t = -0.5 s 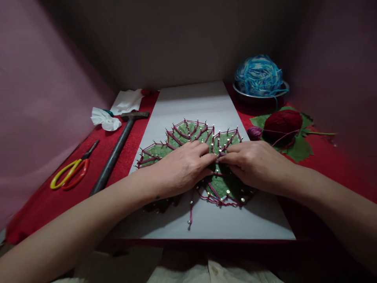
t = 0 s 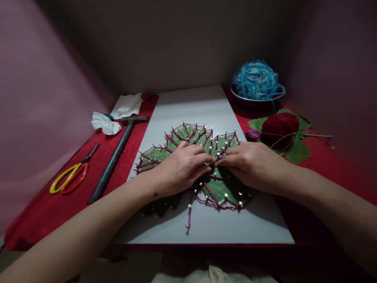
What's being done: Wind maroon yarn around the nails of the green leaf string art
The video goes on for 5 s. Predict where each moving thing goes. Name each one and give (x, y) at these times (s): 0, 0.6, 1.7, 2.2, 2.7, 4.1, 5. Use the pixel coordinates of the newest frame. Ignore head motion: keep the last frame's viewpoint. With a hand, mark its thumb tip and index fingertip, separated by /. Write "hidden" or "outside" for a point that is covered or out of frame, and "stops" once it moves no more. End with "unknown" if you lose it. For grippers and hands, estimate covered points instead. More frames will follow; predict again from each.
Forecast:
maroon yarn strand: (216, 164) (217, 165) (215, 163) (211, 166) (206, 169) (219, 207) (225, 203)
left hand: (211, 169)/(214, 165) (197, 163)/(205, 164) (198, 173)/(197, 178) (196, 172)/(195, 179) (196, 172)/(197, 178) (194, 171)/(201, 174) (207, 212)/(216, 213)

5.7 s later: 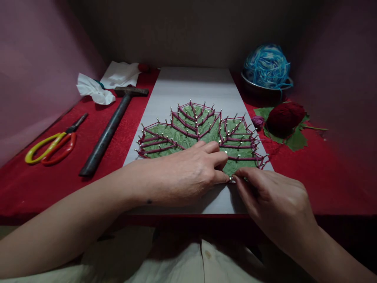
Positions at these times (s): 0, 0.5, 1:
right hand: (236, 177)/(236, 180) (237, 177)/(235, 179) (239, 188)/(233, 190)

